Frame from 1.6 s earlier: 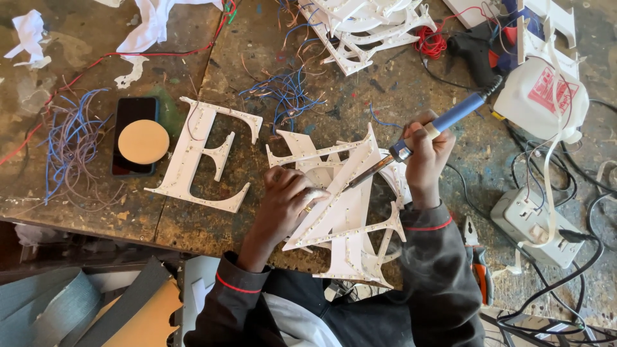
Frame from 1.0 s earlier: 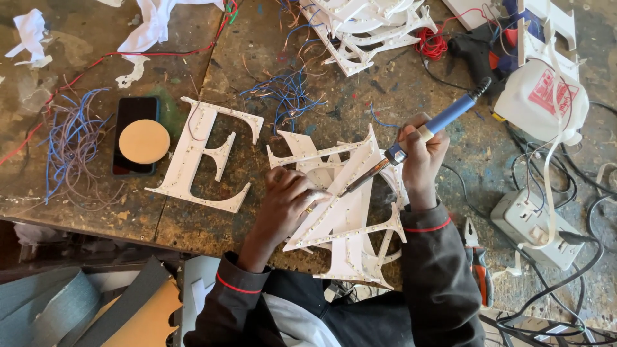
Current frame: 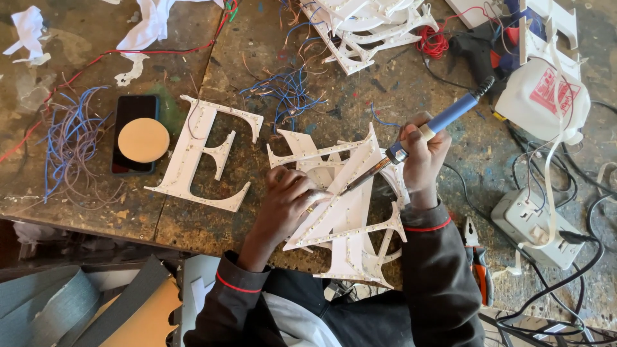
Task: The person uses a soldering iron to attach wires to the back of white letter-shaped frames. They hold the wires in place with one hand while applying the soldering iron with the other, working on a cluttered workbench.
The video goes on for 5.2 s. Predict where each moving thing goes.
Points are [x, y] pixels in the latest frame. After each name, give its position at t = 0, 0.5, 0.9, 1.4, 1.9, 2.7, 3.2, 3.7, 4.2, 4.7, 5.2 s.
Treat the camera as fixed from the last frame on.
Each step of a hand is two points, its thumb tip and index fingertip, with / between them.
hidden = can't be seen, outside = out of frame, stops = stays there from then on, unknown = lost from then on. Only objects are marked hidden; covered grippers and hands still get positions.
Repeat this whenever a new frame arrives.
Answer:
blue soldering iron: [413, 142] [413, 142] [412, 144] [412, 144] [415, 146] [415, 143] [413, 139] [409, 140] [409, 139] [413, 138] [442, 129]
left hand: [327, 197]/[325, 195] [327, 198]/[324, 195] [326, 196]/[321, 193] [328, 198]/[324, 196] [329, 198]/[324, 196] [324, 193]/[321, 190] [324, 193]/[322, 189] [324, 193]/[323, 189] [324, 192]/[322, 188] [324, 192]/[322, 190] [252, 142]/[250, 139]
right hand: [410, 123]/[405, 138] [408, 124]/[404, 138] [408, 125]/[405, 139] [407, 126]/[405, 139] [415, 126]/[408, 141] [416, 124]/[411, 138] [414, 120]/[411, 134] [406, 121]/[403, 136] [409, 121]/[406, 138] [414, 119]/[410, 134] [448, 112]/[440, 124]

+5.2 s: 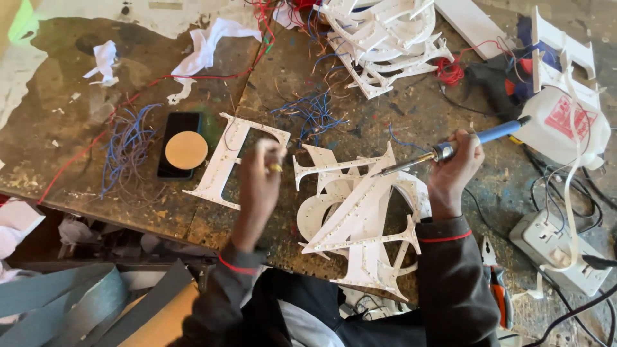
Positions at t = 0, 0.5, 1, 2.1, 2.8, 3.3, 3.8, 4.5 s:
blue soldering iron: [455, 147] [466, 150] [465, 148] [471, 149] [470, 149] [469, 151] [485, 187] [349, 230]
orange solder spool: hidden [355, 126] [266, 178] [285, 197] stops
thin brown wire: [230, 125] [230, 125] [230, 125] hidden [225, 127] [231, 150] [216, 159] [292, 219]
left hand: [280, 152]/[278, 150] [364, 115]/[363, 112] [261, 168]/[266, 166] [223, 128]/[233, 118] [227, 125]/[234, 126] [233, 155]/[234, 151] [208, 151]/[214, 143] [243, 216]/[254, 209]
right hand: [461, 131]/[453, 142] [474, 135]/[469, 145] [475, 134]/[468, 143] [479, 136]/[473, 144] [480, 137]/[474, 142] [477, 137]/[473, 143] [508, 177]/[491, 182] [316, 249]/[346, 237]

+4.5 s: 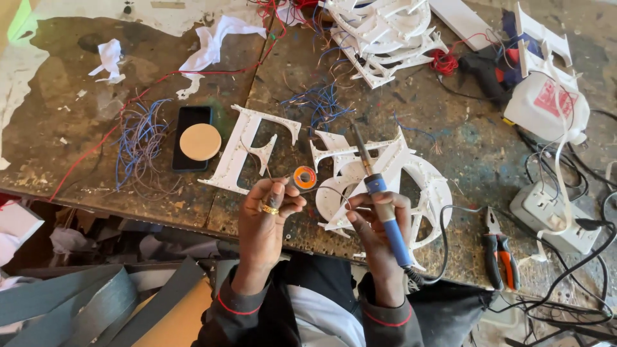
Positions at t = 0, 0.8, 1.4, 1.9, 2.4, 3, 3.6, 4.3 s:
blue soldering iron: [379, 193] [357, 230] [338, 236] [345, 232] [450, 151] [474, 143] [366, 173] [393, 174]
thin brown wire: [323, 188] [331, 239] [319, 248] [326, 246] [315, 223] [303, 199] [318, 240] [309, 215]
left hand: [277, 187]/[286, 181] [315, 243]/[330, 234] [313, 251]/[304, 251] [315, 256]/[321, 250] [295, 200]/[302, 201] [304, 195]/[306, 196] [338, 210]/[346, 214] [310, 197]/[314, 199]
right hand: [349, 212]/[377, 199] [333, 249]/[350, 239] [324, 248]/[331, 249] [328, 247]/[344, 245] [457, 152]/[454, 151] [498, 132]/[481, 143] [352, 207]/[370, 186] [400, 170]/[394, 177]

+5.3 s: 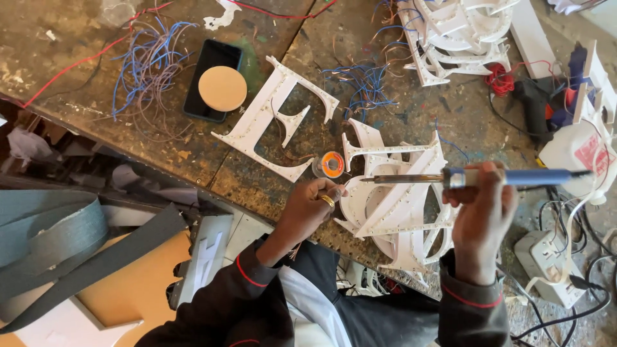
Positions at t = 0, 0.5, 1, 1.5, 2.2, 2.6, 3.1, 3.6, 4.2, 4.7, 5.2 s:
blue soldering iron: [468, 177] [447, 168] [447, 170] [449, 170] [542, 172] [533, 161] [507, 167] [492, 170] [490, 169] [496, 168] [517, 169]
thin brown wire: [318, 217] [319, 214] [320, 215] [320, 215] [363, 222] [387, 206] [395, 202] stops
left hand: [341, 191]/[345, 199] [339, 189]/[344, 197] [339, 190]/[345, 197] [338, 191]/[344, 195] [376, 224]/[365, 217] [389, 214]/[394, 212] [405, 196]/[397, 198] stops
right hand: [488, 165]/[471, 175] [463, 154]/[447, 165] [464, 157]/[447, 167] [464, 158]/[449, 168] [563, 163]/[540, 165] [554, 148]/[536, 157] [521, 153]/[507, 164] [507, 148]/[487, 165] [502, 147]/[484, 163] [507, 150]/[492, 165] [531, 158]/[518, 167]

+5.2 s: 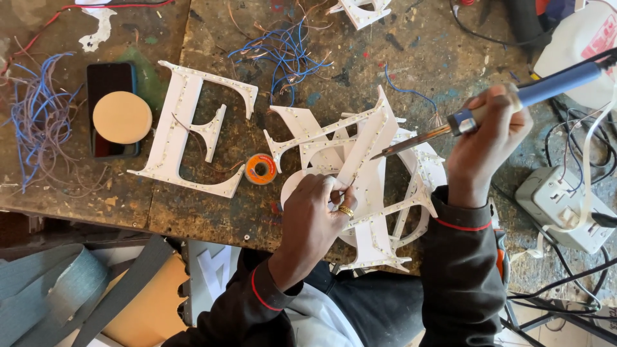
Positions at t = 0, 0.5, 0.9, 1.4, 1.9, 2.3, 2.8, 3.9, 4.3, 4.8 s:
blue soldering iron: [479, 116] [496, 112] [495, 112] [495, 113] [492, 113] [497, 112] [504, 111] [508, 110] [514, 111] [476, 173]
thin brown wire: [345, 193] [345, 192] [344, 193] [344, 193] [345, 192] [335, 195] [322, 199] stops
thin blue wire: hidden hidden hidden hidden hidden hidden hidden hidden [293, 58] [239, 156]
left hand: [347, 189]/[339, 193] [346, 189]/[338, 194] [347, 188]/[336, 197] [346, 188]/[339, 194] [346, 189]/[339, 193] [346, 227]/[343, 204] [181, 130]/[192, 121] [292, 69]/[303, 69] [292, 54]/[292, 51] [240, 173]/[250, 147]
right hand: [495, 95]/[479, 113] [517, 88]/[500, 111] [516, 89]/[497, 111] [515, 89]/[496, 112] [513, 89]/[493, 110] [508, 98]/[496, 108] [521, 91]/[508, 114] [526, 91]/[509, 105] [532, 90]/[512, 107] [479, 191]/[480, 171]

